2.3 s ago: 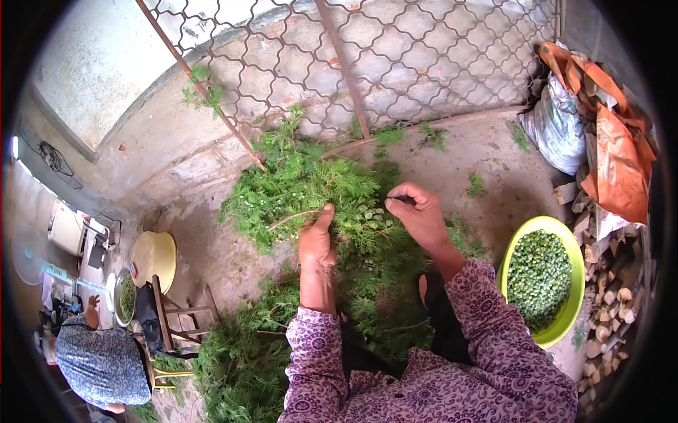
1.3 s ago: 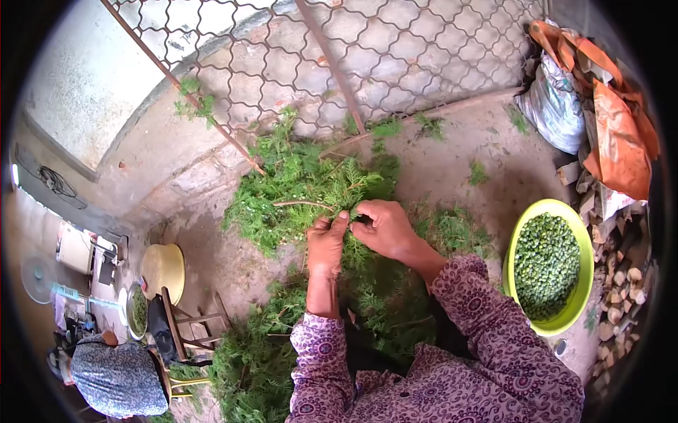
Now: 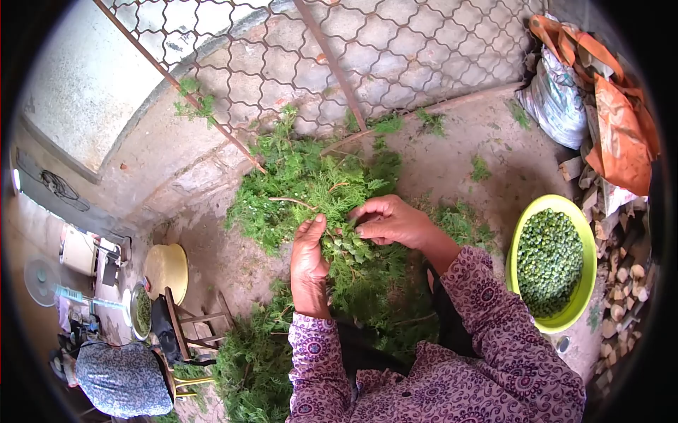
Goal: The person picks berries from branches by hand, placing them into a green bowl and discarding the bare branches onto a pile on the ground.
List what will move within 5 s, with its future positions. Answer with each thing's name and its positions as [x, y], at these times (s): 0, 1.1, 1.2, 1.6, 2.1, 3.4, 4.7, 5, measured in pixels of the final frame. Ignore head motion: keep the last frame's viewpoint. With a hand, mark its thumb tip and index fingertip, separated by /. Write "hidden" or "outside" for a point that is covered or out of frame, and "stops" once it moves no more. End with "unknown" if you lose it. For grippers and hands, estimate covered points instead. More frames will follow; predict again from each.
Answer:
handful of green berries: hidden hidden hidden hidden hidden [371, 233] [371, 232] [373, 214]
left hand: [320, 214]/[318, 216] [330, 215]/[329, 216] [338, 218]/[334, 217] [359, 242]/[351, 220] [357, 247]/[353, 225] [333, 236]/[343, 231] [339, 245]/[342, 232] [332, 233]/[337, 229]
right hand: [359, 231]/[350, 221] [360, 234]/[356, 224] [361, 229]/[358, 221] [364, 231]/[365, 231] [372, 228]/[375, 227] [360, 224]/[359, 225] [359, 220]/[362, 225] [375, 198]/[366, 201]

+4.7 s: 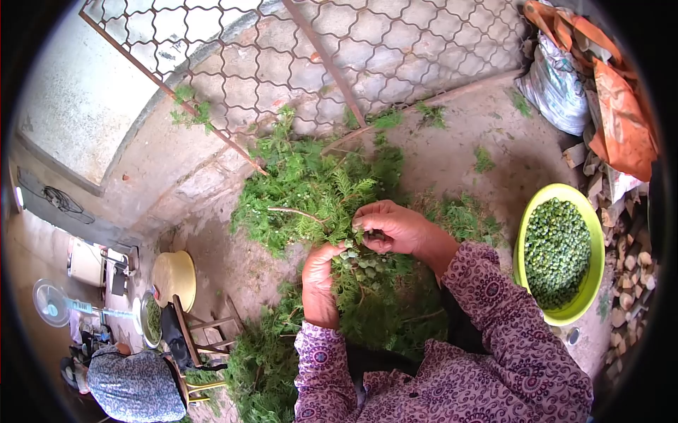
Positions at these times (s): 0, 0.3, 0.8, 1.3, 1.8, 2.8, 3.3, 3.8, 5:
handful of green berries: [372, 234] [372, 216] [369, 215] [366, 214] [366, 219] [366, 229] hidden hidden hidden
left hand: [340, 248]/[343, 234] [333, 237]/[337, 231] [340, 237]/[342, 230] [338, 235]/[339, 230] [328, 230]/[333, 223] [333, 230]/[337, 227] [330, 228]/[335, 221] [335, 229]/[338, 220] [347, 227]/[349, 221]
right hand: [358, 222]/[362, 228] [374, 200]/[364, 204] [349, 232]/[357, 223] [367, 199]/[364, 210] [347, 235]/[352, 231] [370, 224]/[358, 226] [346, 240]/[363, 234] [358, 236]/[362, 233] [358, 240]/[361, 241]

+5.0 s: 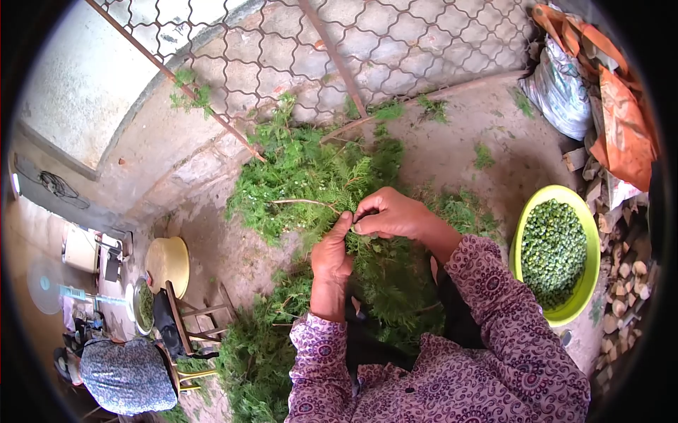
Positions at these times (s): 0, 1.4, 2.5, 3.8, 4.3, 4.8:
leafy green cypress branch: [351, 218] [340, 211] [310, 212] [314, 204] [318, 212] [326, 212]
left hand: [348, 214]/[349, 209] [328, 205]/[328, 201] [285, 206]/[305, 199] [325, 213]/[318, 197] [332, 212]/[319, 200] [336, 216]/[329, 203]
right hand: [359, 229]/[362, 229] [372, 197]/[376, 193] [416, 198]/[415, 203] [369, 228]/[367, 216] [349, 224]/[359, 209] [351, 224]/[361, 224]

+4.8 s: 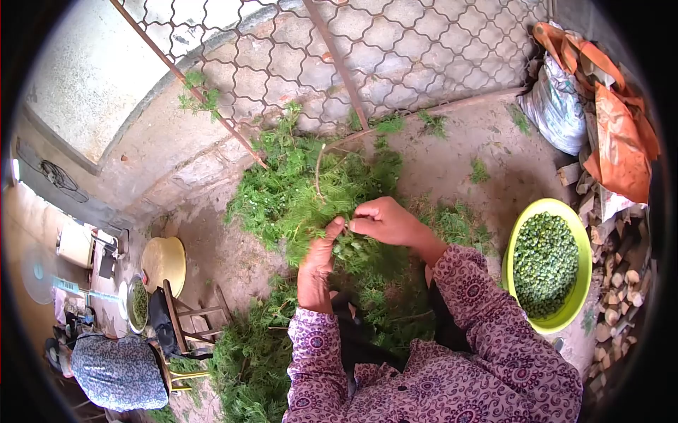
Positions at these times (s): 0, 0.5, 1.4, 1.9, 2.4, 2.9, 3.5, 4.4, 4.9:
leafy green cypress branch: [331, 217] [327, 216] [313, 216] [314, 214] [305, 218] [311, 218] [311, 217] [333, 202] [331, 203]
left hand: [341, 220]/[333, 209] [329, 216]/[322, 211] [317, 217]/[308, 213] [325, 216]/[317, 214] [303, 216]/[298, 216] [314, 215]/[308, 210] [307, 214]/[308, 211] [300, 228]/[308, 205] [322, 212]/[319, 205]
right hand: [354, 228]/[363, 229] [366, 213]/[366, 214] [359, 219]/[356, 213] [345, 239]/[348, 227] [349, 234]/[347, 229] [351, 239]/[348, 225] [356, 227]/[353, 216] [361, 228]/[352, 227] [361, 240]/[364, 236]

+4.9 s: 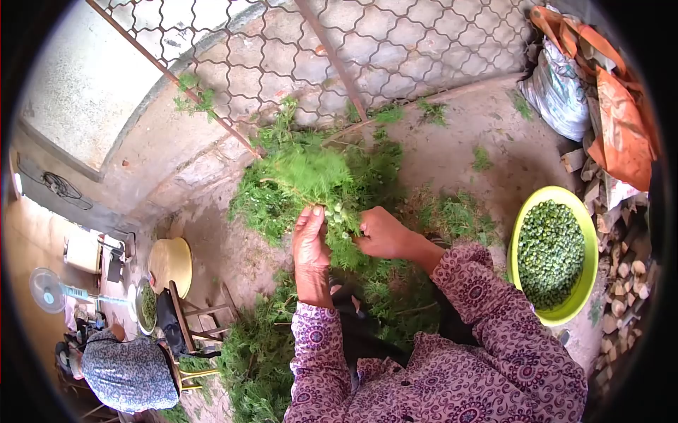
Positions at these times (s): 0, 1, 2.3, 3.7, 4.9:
left hand: [315, 209]/[313, 202] [319, 214]/[323, 208] [327, 213]/[324, 206] [329, 210]/[328, 206] [334, 214]/[336, 217]
right hand: [356, 236]/[360, 232] [346, 224]/[341, 213] [351, 222]/[354, 215] [354, 231]/[344, 209] [352, 218]/[357, 218]

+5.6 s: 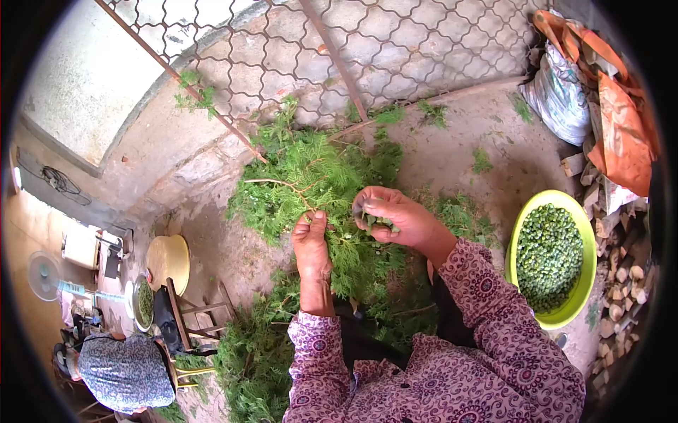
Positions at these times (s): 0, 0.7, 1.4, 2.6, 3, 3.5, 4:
leafy green cypress branch: [326, 209] [313, 220] [265, 290] hidden hidden hidden hidden
left hand: [320, 211]/[324, 218] [296, 211]/[308, 208] [253, 305]/[256, 289] unknown
right hand: [366, 205]/[359, 208] [361, 237]/[359, 238] [562, 246]/[566, 246] [487, 314]/[487, 315] [480, 315]/[481, 312] [479, 317]/[481, 314] [478, 276]/[482, 278]

